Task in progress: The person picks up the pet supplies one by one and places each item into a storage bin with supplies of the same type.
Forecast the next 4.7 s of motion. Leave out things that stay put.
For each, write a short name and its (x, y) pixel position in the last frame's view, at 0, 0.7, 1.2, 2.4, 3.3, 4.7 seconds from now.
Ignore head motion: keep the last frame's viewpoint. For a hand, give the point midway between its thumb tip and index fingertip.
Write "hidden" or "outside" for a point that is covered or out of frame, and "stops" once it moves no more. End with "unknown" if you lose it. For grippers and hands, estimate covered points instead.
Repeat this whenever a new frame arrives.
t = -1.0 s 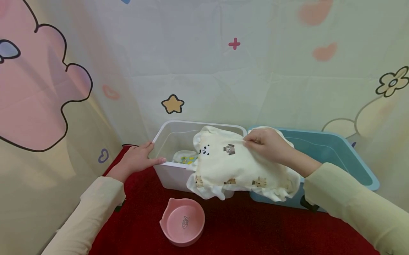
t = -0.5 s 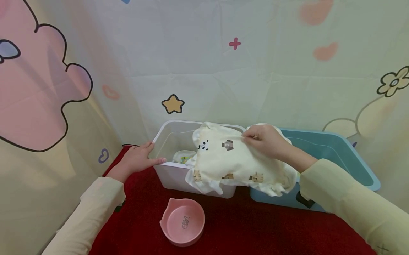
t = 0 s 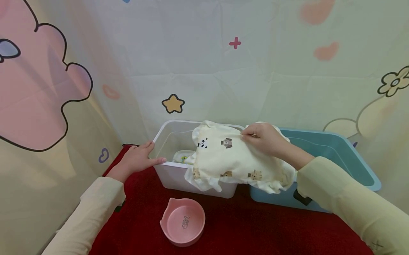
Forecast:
cream ruffled pillow with animal prints: (238, 158) (236, 153) (232, 151) (228, 147) (226, 144) (221, 140)
right hand: (241, 137) (239, 133) (235, 132) (232, 129) (229, 126) (225, 121)

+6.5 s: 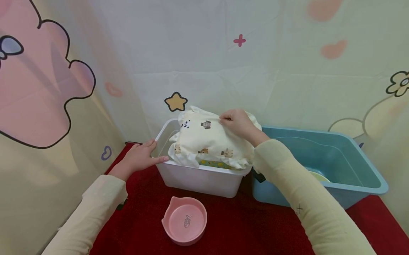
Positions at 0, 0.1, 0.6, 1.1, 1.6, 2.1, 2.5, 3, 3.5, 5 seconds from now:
cream ruffled pillow with animal prints: (215, 138) (214, 138) (215, 138) (213, 140) (211, 142) (209, 143) (208, 143) (208, 144) (208, 142) (208, 149)
right hand: (220, 121) (220, 121) (220, 122) (218, 123) (216, 126) (214, 127) (213, 128) (213, 127) (212, 126) (213, 133)

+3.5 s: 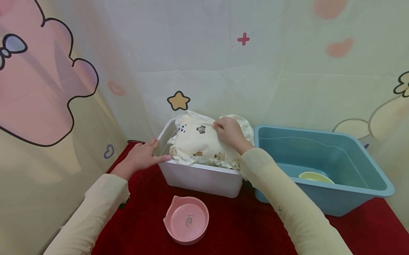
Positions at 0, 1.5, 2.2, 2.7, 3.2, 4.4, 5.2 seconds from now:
cream ruffled pillow with animal prints: (210, 142) (211, 148) (210, 151) (210, 152) (210, 154) (209, 157) (210, 158)
right hand: (215, 125) (215, 133) (214, 137) (214, 139) (214, 142) (214, 148) (214, 150)

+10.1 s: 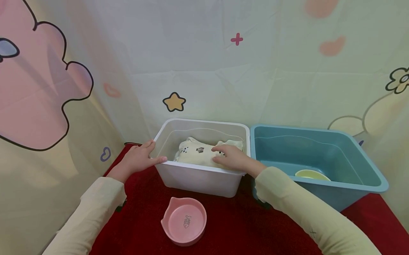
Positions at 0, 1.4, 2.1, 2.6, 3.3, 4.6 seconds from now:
right hand: (213, 152) (214, 157) (214, 158) (218, 157) (218, 159) (214, 174)

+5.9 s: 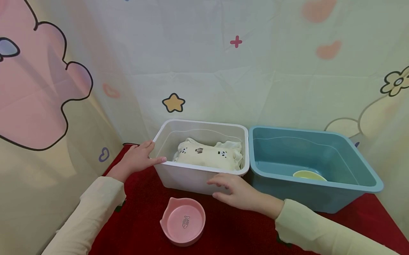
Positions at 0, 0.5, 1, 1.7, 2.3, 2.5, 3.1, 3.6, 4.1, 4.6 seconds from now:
right hand: (211, 185) (211, 187) (211, 191) (210, 197) (210, 199) (209, 199) (209, 202) stops

